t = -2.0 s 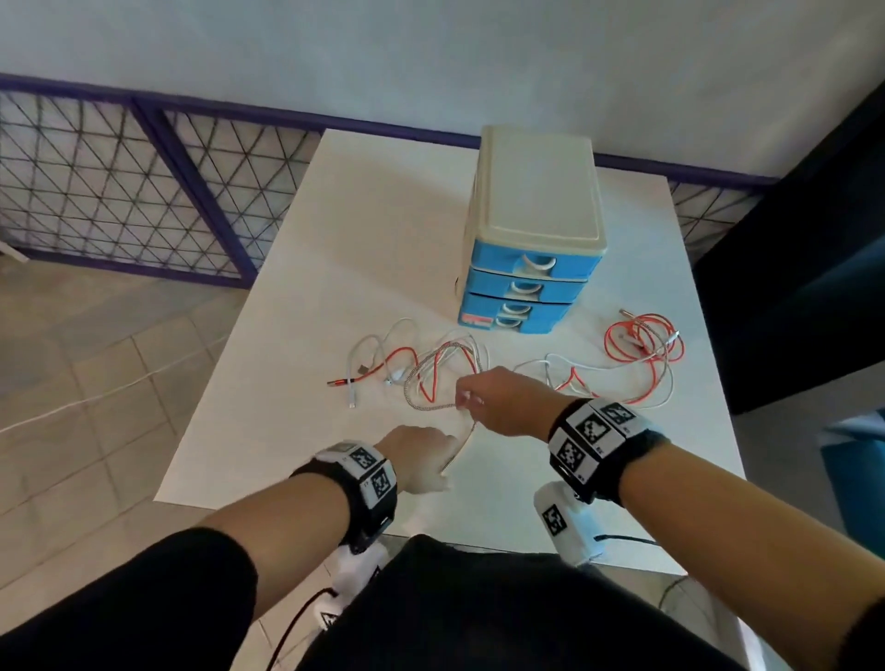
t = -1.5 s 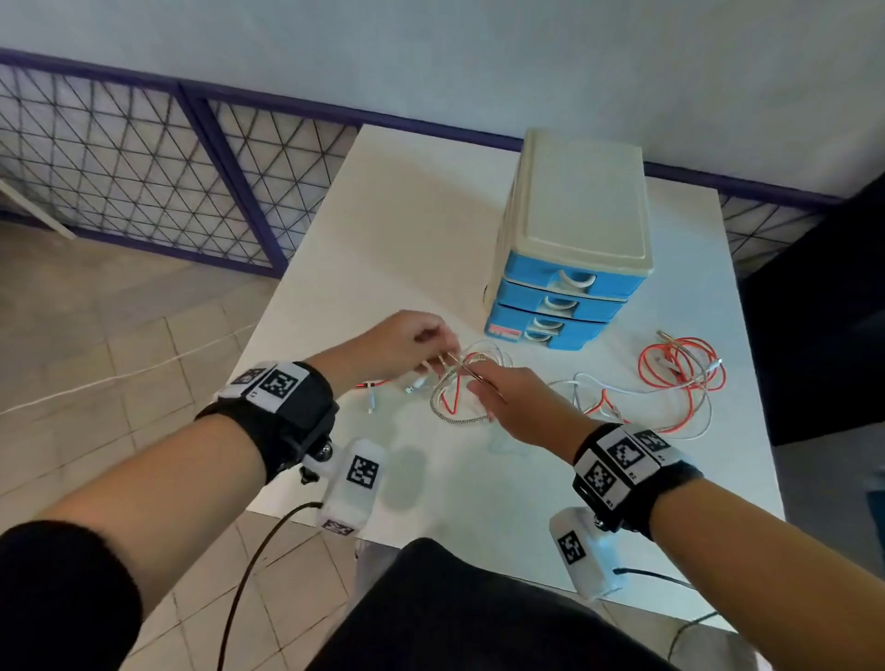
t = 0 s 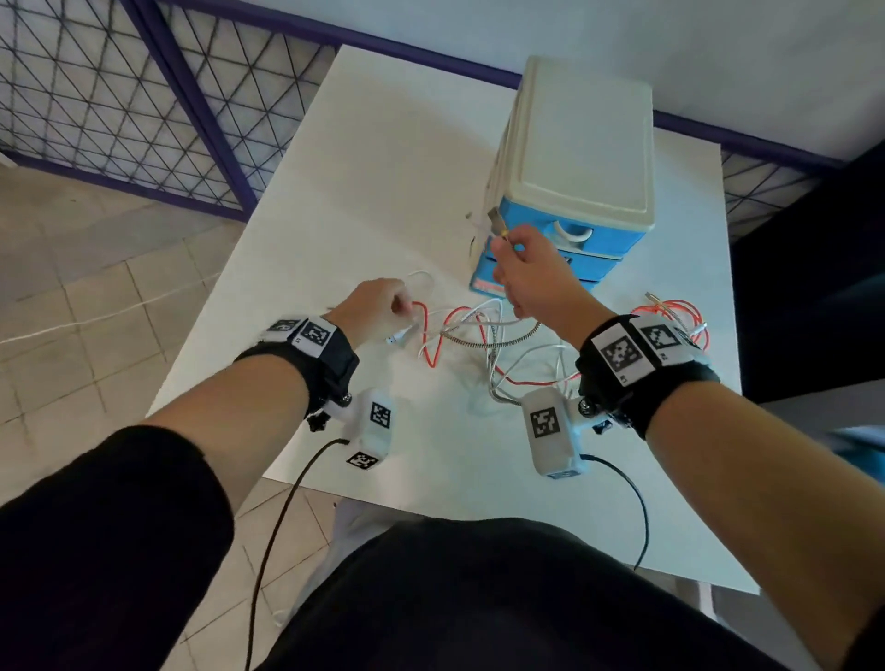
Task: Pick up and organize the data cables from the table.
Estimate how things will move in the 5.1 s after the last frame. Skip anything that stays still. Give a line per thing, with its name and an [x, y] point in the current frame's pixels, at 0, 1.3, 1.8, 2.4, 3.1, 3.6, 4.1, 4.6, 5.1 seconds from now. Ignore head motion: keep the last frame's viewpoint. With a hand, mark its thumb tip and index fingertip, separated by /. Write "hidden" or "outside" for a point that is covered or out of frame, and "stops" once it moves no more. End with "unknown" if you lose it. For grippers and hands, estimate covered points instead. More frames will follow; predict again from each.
bunch of red and white data cables: [491, 339] [488, 345] [519, 354] [500, 322] [513, 358] [499, 318] [539, 299] [545, 291] [564, 288]
left hand: [417, 318]/[406, 315] [429, 268]/[439, 275] [482, 344]/[467, 351] [507, 273]/[504, 259] [393, 320]/[403, 324] [510, 186]/[508, 139] [588, 150]/[624, 50] [588, 99]/[607, 91] [631, 266]/[600, 267]
right hand: [491, 236]/[496, 249] [499, 258]/[493, 283] [536, 251]/[543, 264] [506, 213]/[498, 246] [508, 282]/[504, 296] [521, 199]/[503, 196] [571, 171]/[557, 195] [580, 166]/[572, 193] [633, 91]/[603, 121]

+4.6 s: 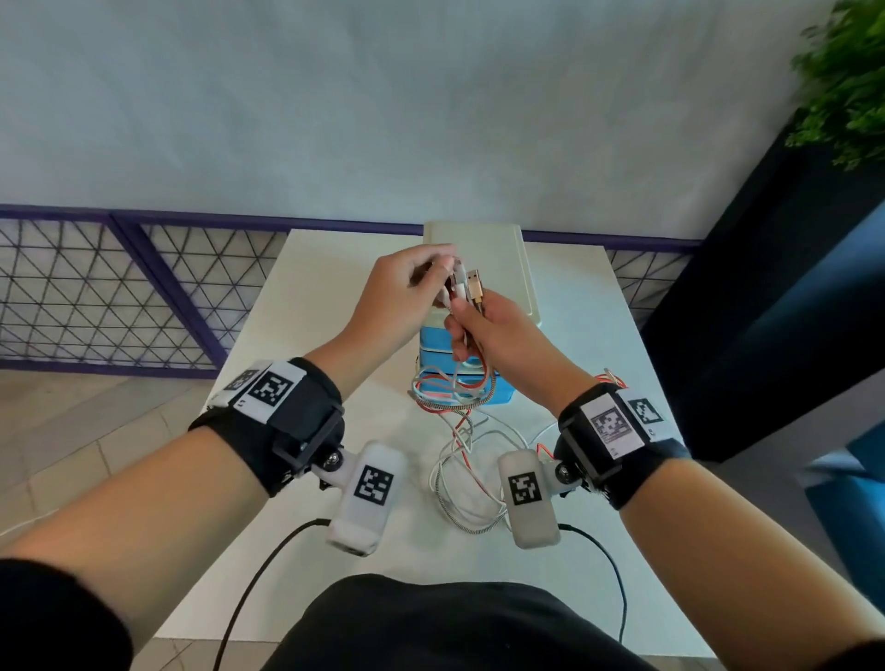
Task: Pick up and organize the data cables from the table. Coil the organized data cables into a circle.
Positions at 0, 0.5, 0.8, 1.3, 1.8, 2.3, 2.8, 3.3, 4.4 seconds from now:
bunch of red and white data cables: [460, 392] [473, 387] [474, 390] [430, 368] [411, 354] [428, 359] [432, 363] [433, 365] [444, 356]
left hand: [445, 257]/[459, 248] [504, 362]/[491, 365] [491, 346]/[500, 355] [434, 392]/[427, 399] [396, 375]/[392, 367] [418, 403]/[408, 404] [406, 396]/[415, 395] [406, 405]/[403, 409] [479, 361]/[453, 386]
right hand: [452, 299]/[450, 318] [470, 248]/[458, 269] [470, 247]/[455, 277] [472, 233]/[464, 270] [491, 236]/[478, 265] [519, 210]/[500, 241] [553, 199]/[533, 225] [556, 189]/[539, 215] [515, 200]/[500, 222]

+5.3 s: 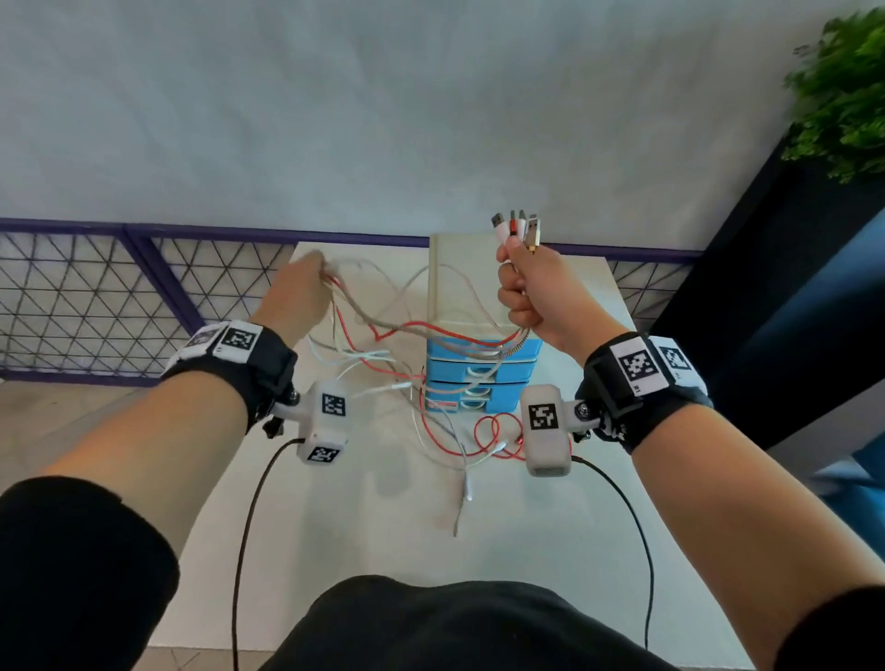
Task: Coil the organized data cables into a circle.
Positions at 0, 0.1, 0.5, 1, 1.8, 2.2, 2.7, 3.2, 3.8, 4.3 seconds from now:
bunch of red and white data cables: [422, 339] [422, 344] [480, 348] [439, 337] [482, 345] [479, 334] [449, 305] [477, 343] [473, 349] [474, 357]
left hand: [317, 280]/[322, 274] [338, 353]/[349, 308] [504, 360]/[491, 352] [452, 341]/[434, 369] [462, 308]/[464, 314] [475, 313]/[434, 271] [435, 304]/[435, 352] [462, 330]/[457, 339] [499, 367]/[478, 397] [487, 364]/[485, 391]
right hand: [512, 238]/[505, 260] [508, 242]/[502, 263] [502, 236]/[487, 256] [551, 220]/[536, 233] [463, 269]/[437, 297] [460, 286]/[468, 325] [479, 273]/[478, 306] [454, 262]/[469, 313] [473, 270]/[472, 293] [512, 242]/[497, 268]

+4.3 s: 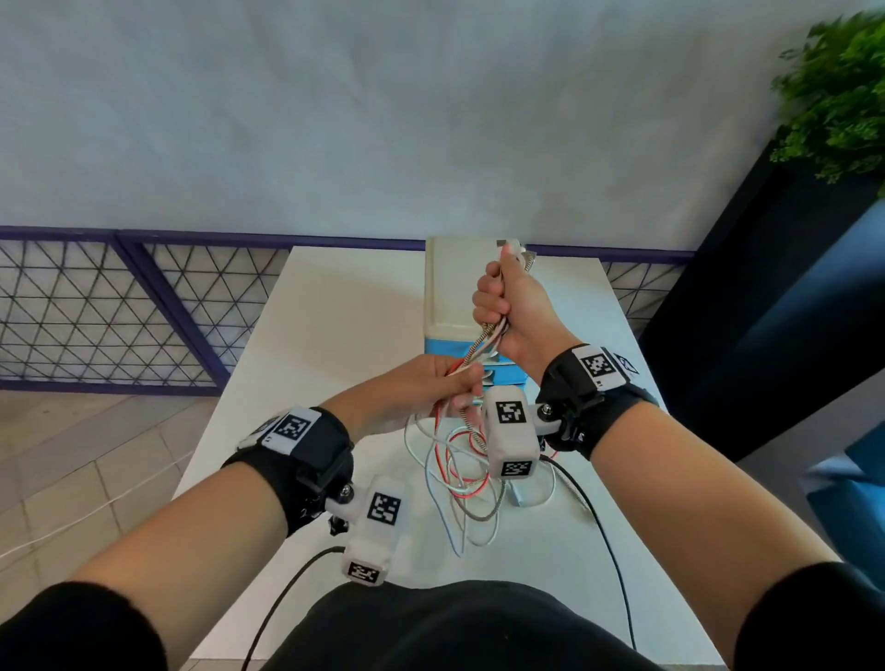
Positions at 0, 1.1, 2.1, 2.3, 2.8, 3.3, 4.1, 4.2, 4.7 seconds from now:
bunch of red and white data cables: [473, 360] [482, 343] [467, 309] [464, 307] [478, 325] [481, 328] [491, 355] [492, 356] [479, 346]
left hand: [486, 367]/[484, 393] [443, 311]/[433, 327] [415, 315]/[413, 353] [403, 305]/[411, 347] [483, 324]/[483, 340] [501, 342]/[482, 387] [454, 383]/[449, 403] [451, 385]/[440, 402] [419, 370]/[419, 389]
right hand: [508, 244]/[494, 271] [459, 283]/[433, 312] [466, 302]/[458, 307] [471, 305]/[459, 312] [466, 255]/[446, 305] [459, 274]/[464, 293] [530, 224]/[523, 273] [537, 224]/[527, 272] [545, 212]/[529, 260]

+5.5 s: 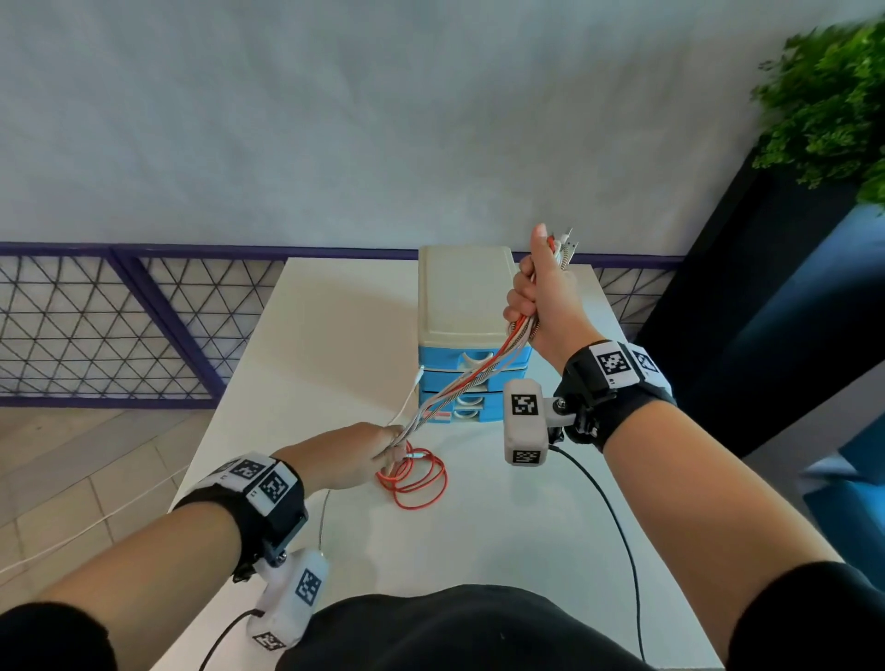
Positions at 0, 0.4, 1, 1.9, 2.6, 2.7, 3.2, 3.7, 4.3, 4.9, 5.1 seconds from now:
bunch of red and white data cables: [484, 367] [484, 361] [486, 342] [481, 336] [474, 339] [470, 340] [502, 331] [488, 330] [480, 351] [479, 321] [475, 321]
left hand: [404, 451]/[395, 463] [398, 441]/[371, 448] [391, 421]/[390, 424] [380, 430]/[363, 443] [403, 448]/[382, 379] [429, 393]/[418, 345] [431, 348]/[431, 392] [439, 299]/[427, 321] [446, 306]/[422, 320] [415, 312]/[421, 343] [450, 306]/[451, 339]
right hand: [541, 224]/[529, 271] [536, 217]/[524, 265] [543, 191]/[529, 241] [545, 175]/[527, 226] [509, 201]/[504, 255] [505, 203]/[498, 257] [556, 198]/[539, 247] [454, 272]/[441, 309] [433, 306]/[423, 340] [463, 263]/[450, 305] [465, 249]/[446, 302]

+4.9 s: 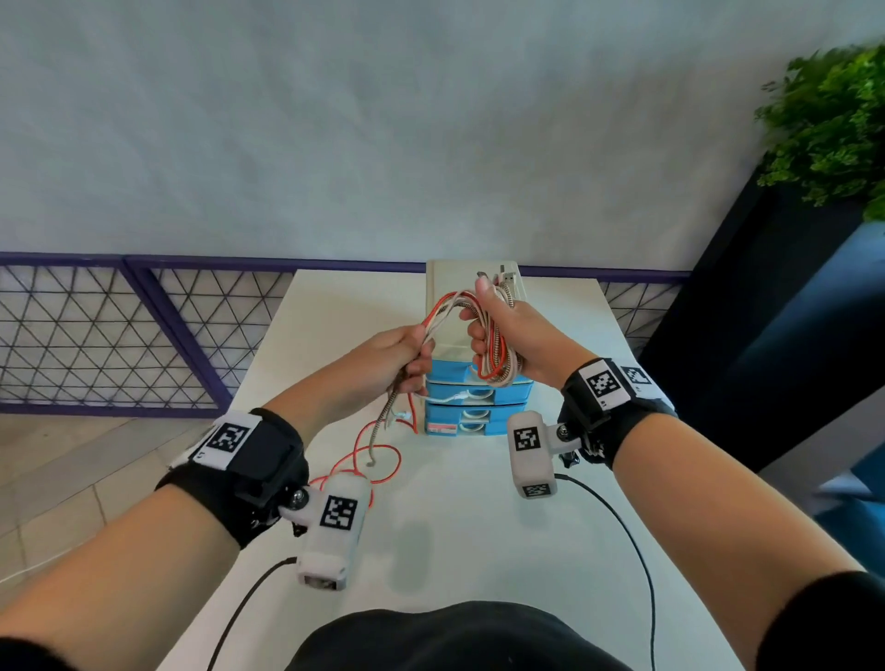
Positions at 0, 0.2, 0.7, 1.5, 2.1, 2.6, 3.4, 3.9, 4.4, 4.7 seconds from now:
bunch of red and white data cables: [487, 335] [483, 335] [478, 320] [472, 337] [499, 331] [510, 345] [481, 373] [483, 363] [476, 355] [496, 329]
left hand: [424, 325]/[429, 356] [458, 321]/[460, 353] [485, 340]/[477, 348] [487, 391]/[467, 429] [448, 388]/[444, 425] [426, 369]/[419, 387] [448, 362]/[423, 312] [436, 331]/[450, 329] [470, 346]/[468, 348] [481, 369]/[497, 393]
right hand: [472, 278]/[458, 319] [474, 264]/[454, 316] [435, 313]/[447, 327] [456, 275]/[459, 300] [488, 257]/[504, 288] [470, 290]/[483, 307] [432, 352]/[446, 365] [467, 304]/[459, 330] [441, 331]/[447, 337] [485, 292]/[481, 305]

